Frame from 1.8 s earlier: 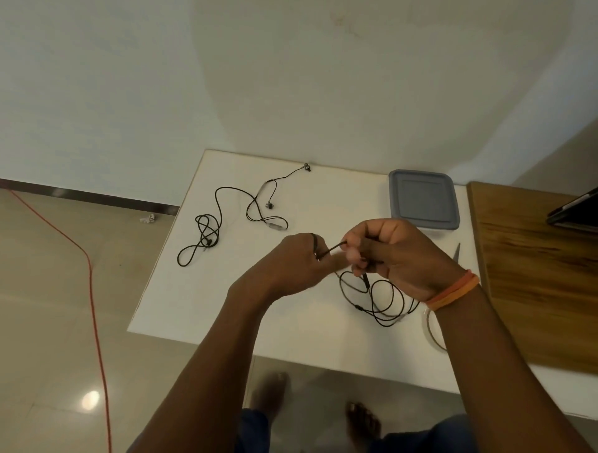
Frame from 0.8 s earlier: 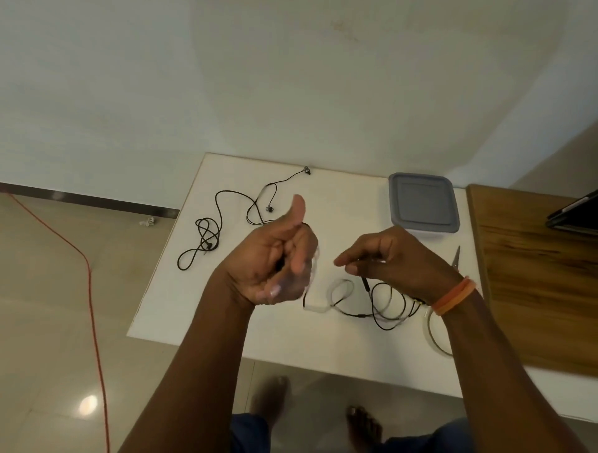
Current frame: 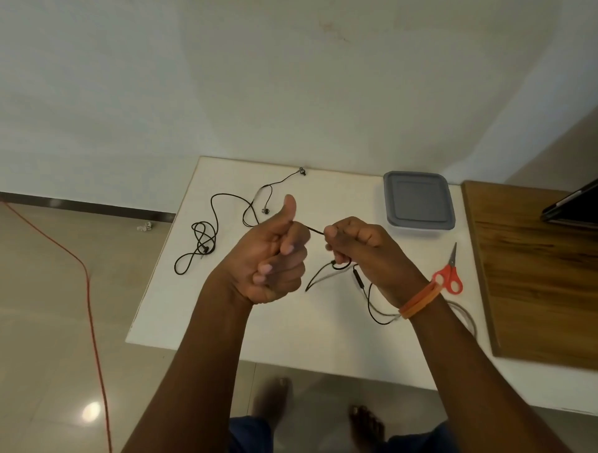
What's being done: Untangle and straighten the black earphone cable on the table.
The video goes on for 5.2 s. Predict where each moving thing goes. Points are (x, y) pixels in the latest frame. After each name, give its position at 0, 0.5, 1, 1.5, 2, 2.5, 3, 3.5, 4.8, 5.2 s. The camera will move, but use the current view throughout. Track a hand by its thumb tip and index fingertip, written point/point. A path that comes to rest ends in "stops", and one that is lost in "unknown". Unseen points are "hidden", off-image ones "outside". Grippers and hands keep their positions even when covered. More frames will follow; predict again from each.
black earphones: (355, 276) (333, 281) (337, 293) (350, 285) (352, 284) (354, 280) (358, 278) (340, 280) (329, 280) (328, 277)
left hand: (297, 202)/(300, 248) (244, 183)/(300, 171) (245, 189)/(285, 188) (299, 204)/(312, 222) (327, 214)/(318, 276) (329, 260)/(310, 255) (359, 281)/(337, 307) (287, 195)/(317, 268) (289, 195)/(323, 197) (292, 194)/(324, 203)
right hand: (325, 226)/(325, 251) (308, 258)/(320, 296) (326, 293)/(322, 315) (327, 262)/(310, 273) (337, 253)/(333, 257) (344, 229)/(342, 234) (340, 231)/(337, 242) (326, 230)/(327, 247) (301, 250)/(303, 238) (312, 242)/(311, 246)

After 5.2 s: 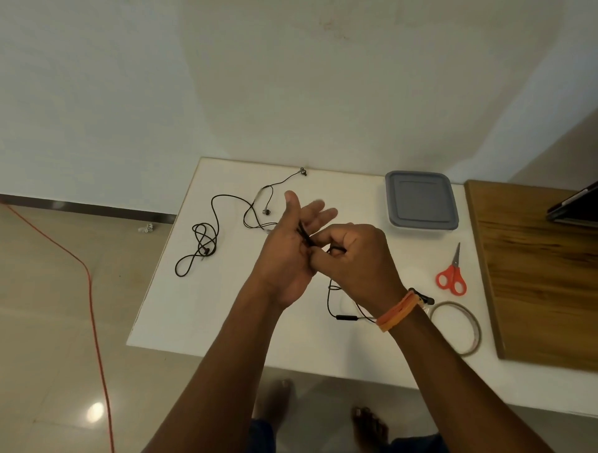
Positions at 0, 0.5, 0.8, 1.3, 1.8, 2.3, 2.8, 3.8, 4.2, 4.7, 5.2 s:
black earphones: (330, 278) (332, 285) (330, 267) (333, 263) (360, 257) (376, 272) (366, 260) (341, 243) (372, 261) (367, 264) (308, 249)
left hand: (292, 194)/(325, 203) (304, 211)/(316, 205) (291, 212)/(298, 200) (276, 237)/(283, 198) (333, 223)/(351, 253) (347, 237)/(331, 294) (329, 227)/(340, 251) (310, 216)/(315, 220) (357, 260)/(355, 291) (370, 258)/(371, 307) (291, 192)/(329, 186)
right hand: (313, 243)/(312, 247) (306, 238)/(302, 237) (332, 249)/(318, 245) (334, 271)/(336, 272) (354, 229)/(357, 230) (358, 221)/(344, 229) (348, 236)/(354, 229) (341, 229)/(330, 242) (386, 192)/(377, 223) (382, 202)/(373, 230) (313, 239)/(318, 263)

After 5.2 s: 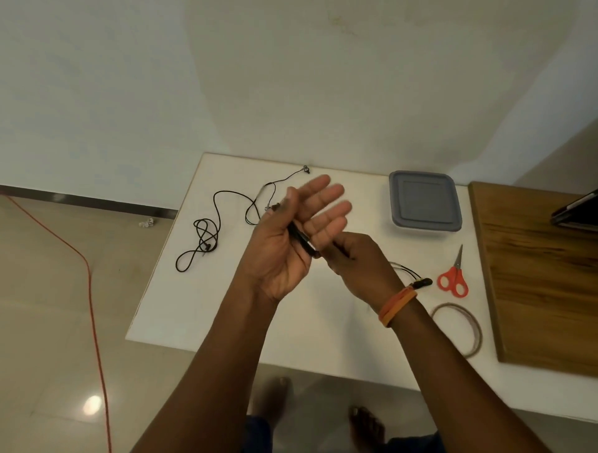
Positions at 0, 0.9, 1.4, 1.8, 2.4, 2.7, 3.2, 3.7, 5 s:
black earphones: (310, 248) (334, 263) (335, 268) (306, 253) (295, 247) (326, 264) (326, 285) (321, 266) (315, 240)
left hand: (295, 189)/(334, 184) (338, 242)/(331, 276) (353, 239)/(338, 292) (300, 192)/(349, 215) (296, 209)/(294, 189) (338, 247)/(334, 272) (352, 226)/(330, 293) (310, 197)/(303, 250) (296, 214)/(324, 230)
right hand: (315, 238)/(320, 262) (339, 274)/(333, 277) (348, 244)/(343, 244) (330, 241)/(324, 266) (308, 262)/(301, 273) (328, 273)/(338, 286) (342, 250)/(345, 248) (321, 233)/(307, 238) (318, 232)/(312, 221)

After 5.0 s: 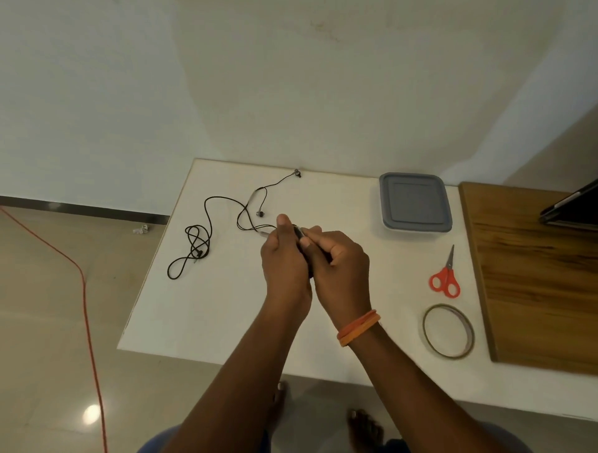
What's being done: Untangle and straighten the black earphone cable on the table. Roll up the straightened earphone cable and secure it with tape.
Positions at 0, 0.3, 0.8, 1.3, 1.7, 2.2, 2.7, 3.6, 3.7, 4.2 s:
black earphones: (304, 245) (288, 241) (295, 238) (310, 243) (298, 245) (316, 246) (337, 273) (369, 252) (367, 252) (361, 253)
left hand: (284, 219)/(313, 234) (264, 213)/(298, 217) (277, 207)/(304, 221) (308, 227)/(309, 228) (295, 232)/(299, 233) (296, 225)/(305, 212) (341, 255)/(341, 282) (367, 243)/(364, 271) (365, 243)/(364, 271) (361, 244)/(355, 271)
right hand: (306, 237)/(301, 226) (288, 245)/(284, 220) (300, 250)/(300, 221) (321, 237)/(308, 231) (303, 255)/(298, 228) (321, 242)/(315, 230) (335, 268)/(331, 267) (440, 305)/(435, 294) (419, 306)/(422, 296) (419, 322)/(416, 307)

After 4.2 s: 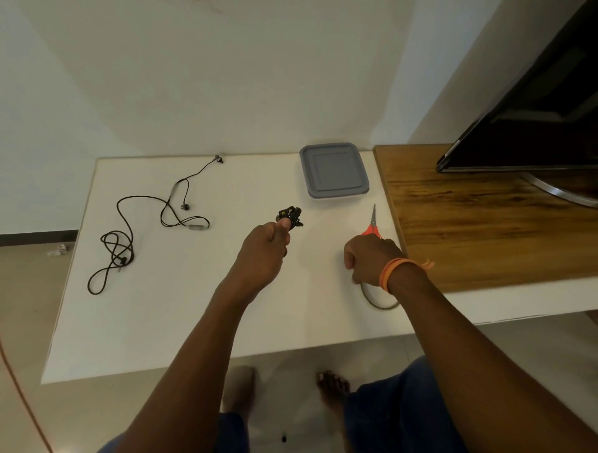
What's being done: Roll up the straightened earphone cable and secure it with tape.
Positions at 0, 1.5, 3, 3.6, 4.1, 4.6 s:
black earphones: (286, 225) (222, 179) (226, 186) (241, 186) (225, 196) (230, 192)
roll of clear tape: (381, 287) (258, 219) (257, 229) (262, 222) (249, 226) (256, 219)
left hand: (285, 217)/(284, 244) (221, 182)/(243, 206) (229, 185)/(244, 209) (246, 188)/(253, 208) (230, 193)/(237, 215) (229, 190)/(245, 217)
right hand: (354, 278)/(349, 266) (283, 183)/(276, 177) (281, 191)/(272, 201) (292, 187)/(289, 187) (271, 186)/(266, 185) (293, 183)/(288, 185)

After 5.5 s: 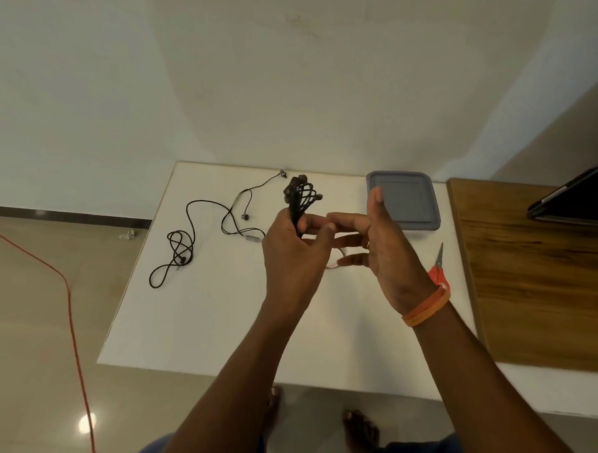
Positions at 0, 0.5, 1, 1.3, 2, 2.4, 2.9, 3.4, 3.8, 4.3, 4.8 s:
black earphones: (298, 205) (305, 209) (289, 204) (296, 205) (276, 208) (281, 214) (271, 217) (290, 215) stops
roll of clear tape: (327, 254) (327, 255) (327, 255) (331, 258) (325, 266) (333, 271) (334, 271) (336, 273) (349, 275) (344, 280) (344, 278)
red-handled scissors: (437, 271) (437, 271) (437, 271) (437, 271) (437, 271) (437, 271) (437, 271) (437, 271) (439, 272) (427, 272) (399, 252)
left hand: (327, 224)/(319, 222) (313, 221)/(305, 225) (316, 223)/(300, 232) (332, 228)/(304, 229) (306, 228)/(292, 224) (310, 232)/(297, 230) (308, 235)/(293, 231) (323, 234)/(306, 228) (327, 235)/(312, 232) stops
right hand: (373, 195)/(325, 214) (354, 198)/(303, 219) (377, 196)/(346, 211) (335, 266)/(330, 228) (331, 267)/(348, 265) (334, 281)/(350, 275) (339, 285)/(354, 276) (424, 282)/(444, 289) (428, 282)/(444, 295) (417, 275)/(435, 289) (401, 264)/(391, 265)

